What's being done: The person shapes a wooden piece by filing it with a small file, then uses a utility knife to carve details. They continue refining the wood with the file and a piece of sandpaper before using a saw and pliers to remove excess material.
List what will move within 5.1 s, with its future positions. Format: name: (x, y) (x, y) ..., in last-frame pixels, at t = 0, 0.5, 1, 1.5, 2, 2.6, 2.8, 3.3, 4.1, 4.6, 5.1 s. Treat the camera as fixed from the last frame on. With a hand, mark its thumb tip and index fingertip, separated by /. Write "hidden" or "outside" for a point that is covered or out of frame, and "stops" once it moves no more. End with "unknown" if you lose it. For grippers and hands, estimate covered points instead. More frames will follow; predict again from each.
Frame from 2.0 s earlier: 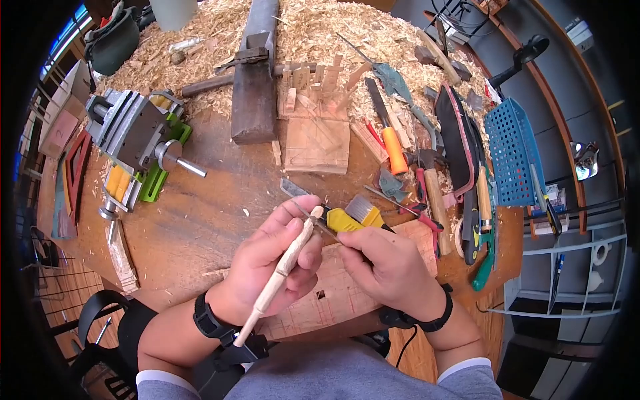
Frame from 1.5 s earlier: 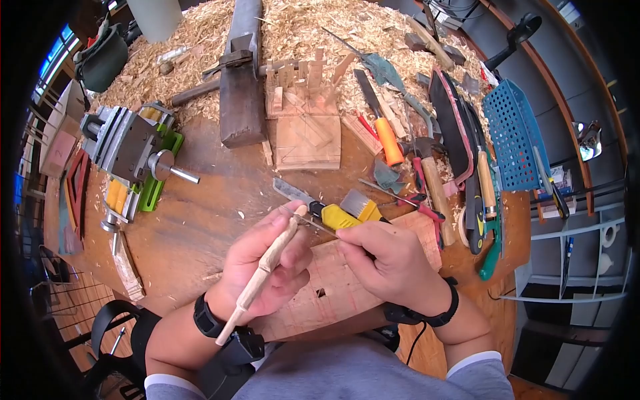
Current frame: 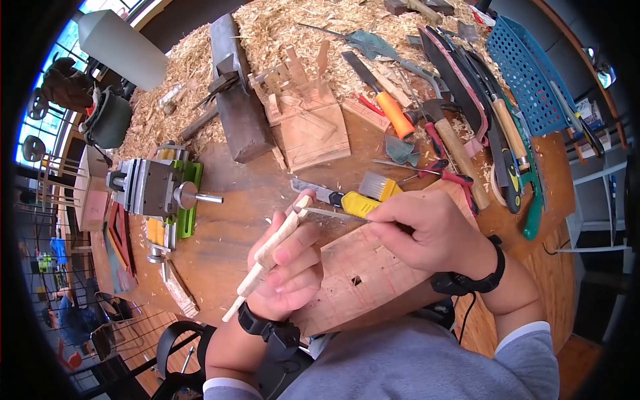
small carved wooden rifle model: (266, 254) (274, 264) (304, 257) (303, 256) (312, 257) (315, 240) (311, 244) (317, 247) (320, 247) (315, 243) (321, 247)
small metal needle file: (348, 217) (348, 227) (345, 196) (336, 208) (330, 206) (329, 212) (325, 218) (342, 230) (317, 214) (329, 222) (328, 221)
left hand: (276, 211)/(312, 186) (272, 215)/(324, 200) (295, 226)/(326, 203) (299, 224)/(316, 212) (309, 226)/(325, 212) (301, 215)/(321, 192) (306, 223)/(329, 204) (310, 227)/(331, 201) (304, 223)/(327, 197) (299, 223)/(322, 194) (310, 224)/(331, 200)
right hand: (376, 228)/(380, 225) (376, 234)/(378, 231) (387, 214)/(364, 194) (378, 228)/(350, 210) (374, 232)/(344, 211) (375, 233)/(343, 209) (368, 244)/(338, 217) (367, 240)/(345, 223) (355, 235)/(332, 219) (367, 242)/(339, 221) (365, 242)/(338, 224)

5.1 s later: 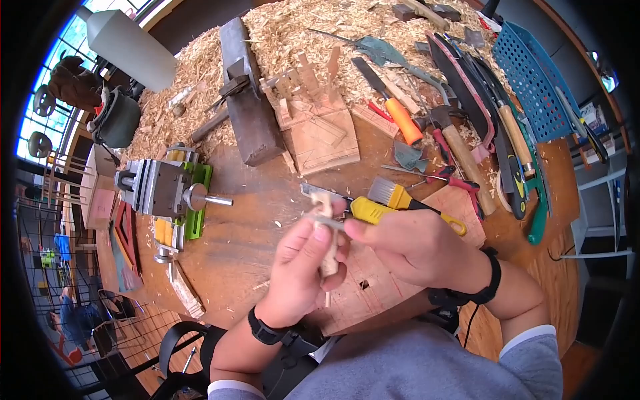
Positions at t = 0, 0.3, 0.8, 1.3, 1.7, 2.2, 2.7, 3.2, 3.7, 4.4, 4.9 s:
small carved wooden rifle model: (330, 250) (328, 252) (330, 250) (325, 250) (332, 255) (322, 255) (327, 259) (324, 260) (316, 260) (313, 258) (313, 254)
small metal needle file: (338, 225) (347, 206) (342, 221) (345, 221) (344, 192) (342, 218) (353, 229) (355, 205) (335, 226) (333, 212) (343, 224)
left hand: (320, 227)/(340, 204) (323, 231)/(339, 203) (328, 230)/(340, 208) (318, 224)/(334, 202) (323, 232)/(343, 211) (312, 229)/(337, 217) (321, 237)/(342, 223) (313, 238)/(345, 224) (308, 231)/(342, 223) (310, 230)/(339, 229) (299, 235)/(318, 221)
right hand: (374, 246)/(348, 227) (381, 232)/(356, 206) (380, 242)/(354, 219) (384, 237)/(355, 216) (381, 219)/(361, 189) (384, 238)/(354, 217) (391, 240)/(360, 224) (390, 229)/(368, 216) (376, 248)/(349, 226) (377, 235)/(351, 216) (381, 245)/(359, 222)

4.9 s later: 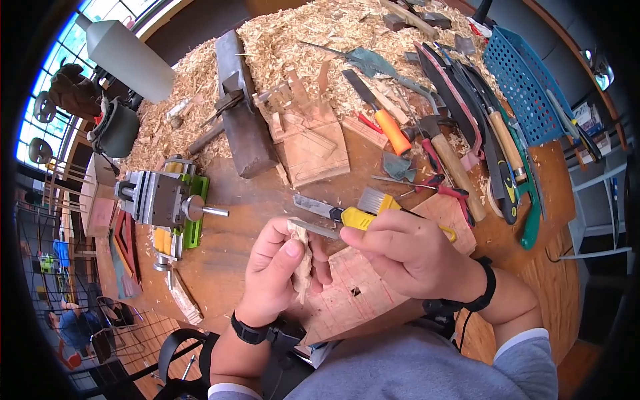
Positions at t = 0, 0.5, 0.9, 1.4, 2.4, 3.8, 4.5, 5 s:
small carved wooden rifle model: (303, 262) (298, 242) (312, 252) (314, 263) (338, 266) (310, 265) (336, 273) (328, 263)
small metal needle file: (330, 234) (326, 241) (336, 236) (329, 260) (329, 254) (373, 228) (376, 261) (354, 256)
left hand: (289, 244)/(307, 231) (294, 244)/(301, 232) (312, 261)/(314, 253) (319, 269)/(317, 260) (339, 276)/(338, 266) (330, 271)/(322, 252) (343, 288)/(341, 262) (340, 282)/(337, 260)
right hand: (367, 253)/(344, 231) (367, 255)/(338, 239) (373, 258)/(346, 237) (381, 275)/(345, 261) (378, 271)/(351, 258) (402, 249)/(378, 232) (401, 279)/(389, 266) (390, 275)/(373, 261)

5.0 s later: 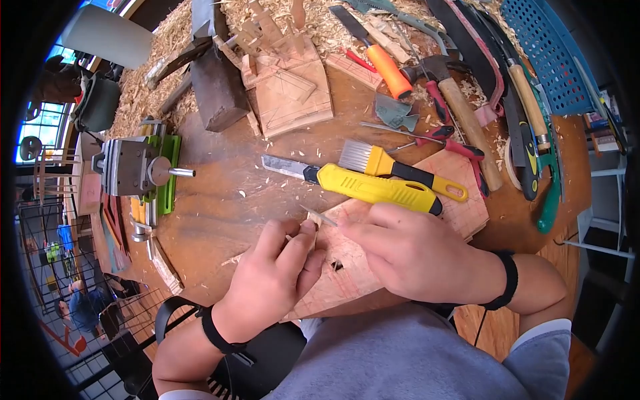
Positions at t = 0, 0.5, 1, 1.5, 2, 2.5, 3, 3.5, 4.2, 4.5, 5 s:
small carved wooden rifle model: (304, 230) (309, 223) (306, 226) (313, 230) (308, 288) (308, 288) (309, 241) (309, 227) (311, 224) stops
small metal needle file: (332, 224) (325, 219) (318, 218) (343, 232) (344, 282) (351, 292) (340, 227) (333, 224) stops
left hand: (317, 254)/(312, 228) (316, 250)/(314, 227) (317, 249)/(314, 227) (319, 259)/(312, 233) (285, 273)/(276, 264) (316, 286)/(300, 273) (317, 267)/(315, 230) (318, 264)/(318, 228) (311, 263)/(318, 232) (311, 261)/(319, 232) (316, 261)/(321, 230)
right hand: (377, 251)/(356, 232) (371, 244)/(342, 226) (362, 242)/(331, 225) (387, 259)/(361, 238) (395, 308)/(361, 284) (390, 303)/(359, 286) (381, 253)/(355, 233) (377, 250)/(350, 232) (373, 248)/(343, 227) stops

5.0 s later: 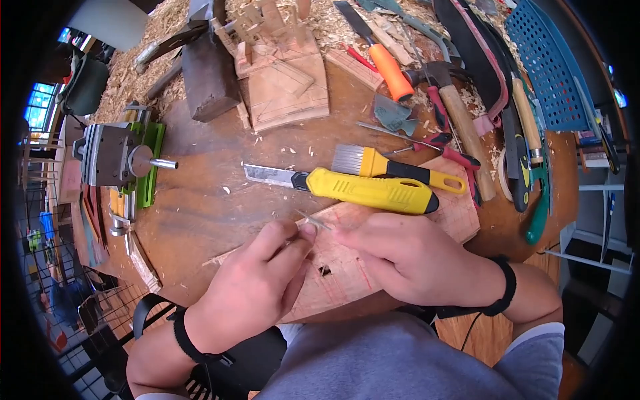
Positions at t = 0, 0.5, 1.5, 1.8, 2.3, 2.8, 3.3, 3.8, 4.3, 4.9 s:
small carved wooden rifle model: (303, 225) (306, 225) (308, 226) (309, 225) (309, 226) (303, 235) (298, 247) (301, 246) (299, 247) (290, 254)
small metal needle file: (326, 227) (327, 226) (336, 232) (339, 234) (342, 237) (345, 238) (334, 248) (326, 237) (337, 252) (336, 252)
left hand: (304, 265)/(311, 234) (306, 264)/(315, 239) (312, 266)/(318, 234) (311, 267)/(317, 236) (310, 267)/(317, 239) (289, 264)/(301, 237) (291, 265)/(298, 249) (293, 266)/(298, 255) (291, 266)/(298, 254) (291, 271)/(286, 257)
right hand: (369, 255)/(336, 234) (372, 262)/(346, 240) (375, 267)/(348, 241) (378, 265)/(352, 243) (378, 264)/(350, 245) (380, 260)/(353, 240) (377, 274)/(353, 256) (369, 269)/(345, 247) (376, 277)/(352, 258) (374, 278)/(350, 256)

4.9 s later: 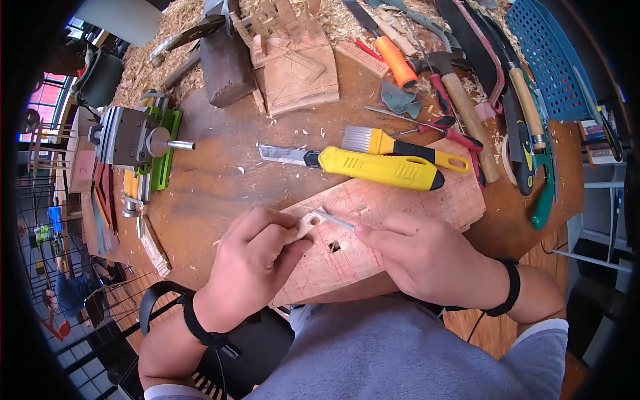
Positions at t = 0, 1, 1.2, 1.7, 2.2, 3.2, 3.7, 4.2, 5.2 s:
small carved wooden rifle model: (301, 229) (299, 233) (295, 239) (290, 241) (281, 229) stops
small metal needle file: (346, 225) (319, 219) (320, 220) (332, 211) (324, 232) (317, 219) (298, 209) (303, 206) (311, 212)
left hand: (302, 247)/(297, 231) (294, 262)/(300, 242) (295, 262)/(283, 252) (288, 264)/(277, 254) (278, 244)/(280, 221) (284, 245)/(280, 211) stops
right hand: (383, 252)/(359, 229) (360, 258)/(332, 229) (361, 263)/(339, 231) (373, 245)/(347, 223) (360, 257)/(337, 235) (359, 254)/(330, 229) (344, 252)/(316, 221) (340, 235)/(315, 217) (352, 242)/(321, 220)

